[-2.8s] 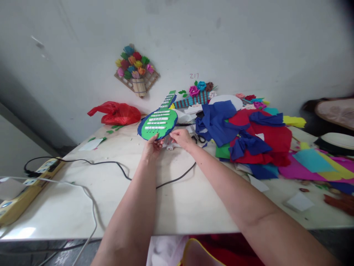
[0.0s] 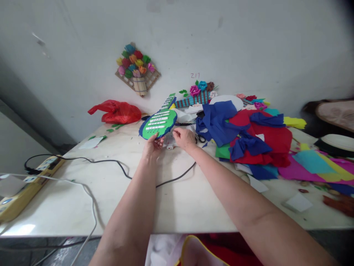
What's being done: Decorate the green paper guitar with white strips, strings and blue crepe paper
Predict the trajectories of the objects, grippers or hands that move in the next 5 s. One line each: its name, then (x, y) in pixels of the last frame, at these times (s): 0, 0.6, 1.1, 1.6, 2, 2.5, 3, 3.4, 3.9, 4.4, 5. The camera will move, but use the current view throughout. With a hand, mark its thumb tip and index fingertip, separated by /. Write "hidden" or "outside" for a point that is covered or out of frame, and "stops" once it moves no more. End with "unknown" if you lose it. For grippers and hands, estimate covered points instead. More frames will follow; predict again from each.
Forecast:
green and blue paper guitar: (159, 121) (165, 118) (170, 117) (169, 120) (164, 122) (149, 121) (152, 122) (147, 122) (155, 123) stops
black-handled scissors: (200, 137) (200, 137) hidden hidden hidden (193, 132) (195, 119) (189, 121) (169, 129) (163, 132) (164, 131)
left hand: (158, 134)/(158, 135) (162, 135)/(163, 135) (157, 131)/(150, 127) (171, 135)/(173, 131) (158, 128)/(157, 126) (139, 125)/(140, 129) (132, 126)/(135, 130) (138, 124)/(138, 126) (152, 128)/(151, 126) (154, 128)/(153, 126) (155, 128)/(154, 126)
right hand: (174, 132)/(174, 134) (175, 125)/(176, 133) (180, 127)/(181, 131) (179, 126)/(178, 131) (188, 129)/(190, 131) (197, 136)/(196, 135) (196, 125)/(198, 120) (186, 125)/(190, 122) (167, 136)/(170, 129) (163, 139)/(166, 131) (163, 139)/(167, 131)

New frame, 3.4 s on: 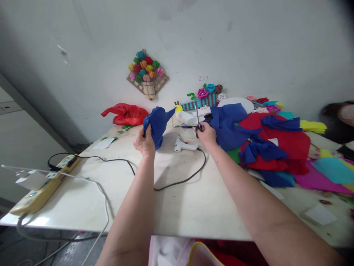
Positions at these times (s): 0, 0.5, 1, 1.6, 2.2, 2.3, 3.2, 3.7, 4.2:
green and blue paper guitar: (157, 125) (165, 126) (166, 126) (166, 126) (166, 126) (166, 126) (167, 126) (168, 127) (169, 129)
black-handled scissors: (198, 124) (179, 132) (172, 135) (173, 134) (173, 131) (173, 131) (200, 138) (203, 139) (207, 141)
left hand: (149, 126)/(148, 128) (161, 130)/(160, 128) (163, 131)/(163, 128) (165, 130)/(164, 128) (164, 130)/(163, 128) (164, 131)/(163, 128) (165, 132)/(165, 130) (166, 132)/(165, 130) (170, 134)/(170, 132)
right hand: (195, 128)/(198, 125) (175, 138)/(179, 132) (172, 142)/(175, 133) (172, 141)/(175, 134) (173, 140)/(175, 135) (173, 139)/(176, 134) (201, 141)/(203, 138) (187, 133)/(189, 135) (180, 129)/(181, 134)

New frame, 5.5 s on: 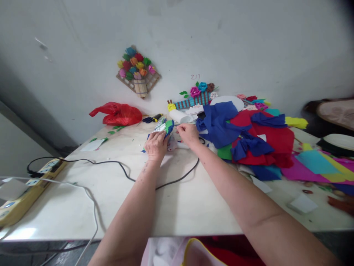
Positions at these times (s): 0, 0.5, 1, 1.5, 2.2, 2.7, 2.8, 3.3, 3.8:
black-handled scissors: (201, 140) (194, 136) (192, 135) (184, 125) (168, 134) stops
left hand: (167, 136)/(167, 133) (166, 136)/(167, 133) (165, 136)/(166, 133) (161, 133)/(161, 131) stops
right hand: (178, 127)/(178, 131) (200, 137)/(199, 135) (198, 140)/(196, 137) (182, 127)/(183, 126) (166, 141)/(172, 135) stops

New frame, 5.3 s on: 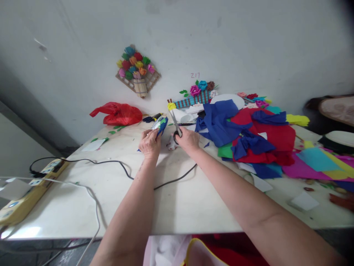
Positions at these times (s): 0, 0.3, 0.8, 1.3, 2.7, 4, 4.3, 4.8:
black-handled scissors: (176, 126) (189, 132) (195, 135) (201, 138) stops
white hot glue gun: (172, 144) (172, 144) (172, 144) (177, 138) (183, 124) stops
right hand: (174, 134)/(180, 130) (189, 136)/(193, 135) (189, 136)/(188, 133) (180, 142)/(181, 138) (181, 134)/(184, 135) stops

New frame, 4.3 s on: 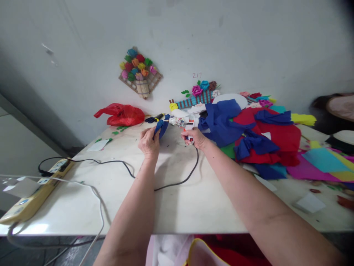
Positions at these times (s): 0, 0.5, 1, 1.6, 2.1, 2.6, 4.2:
green and blue paper guitar: (161, 128) (161, 128) (160, 128) (158, 127) (158, 125) (161, 127) (170, 122)
white hot glue gun: (185, 123) (183, 123) (182, 124) (182, 122) (186, 120) (195, 125) (197, 128)
left hand: (158, 131)/(157, 128) (158, 130)/(156, 128) (157, 130)/(156, 128) (153, 128)/(152, 128) (139, 128)/(141, 129) (142, 136)/(144, 133) unknown
right hand: (182, 134)/(185, 136) (181, 134)/(183, 137) (179, 135)/(181, 137) (179, 133)/(180, 136) (181, 128)/(181, 129) (186, 126)/(188, 128) (184, 129)/(189, 128)

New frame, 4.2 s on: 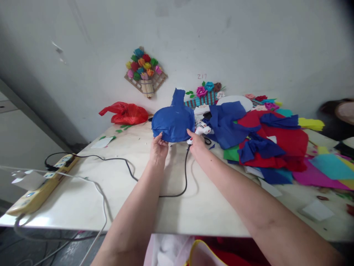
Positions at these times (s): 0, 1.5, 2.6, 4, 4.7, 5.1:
green and blue paper guitar: (174, 122) (158, 127) (152, 124) stops
white hot glue gun: (201, 129) (201, 118) (178, 135) stops
right hand: (188, 130)/(193, 129) (192, 123)/(194, 125) (174, 139)/(179, 145) (172, 141)/(179, 147) (175, 140)/(182, 146) (174, 140)/(179, 147)

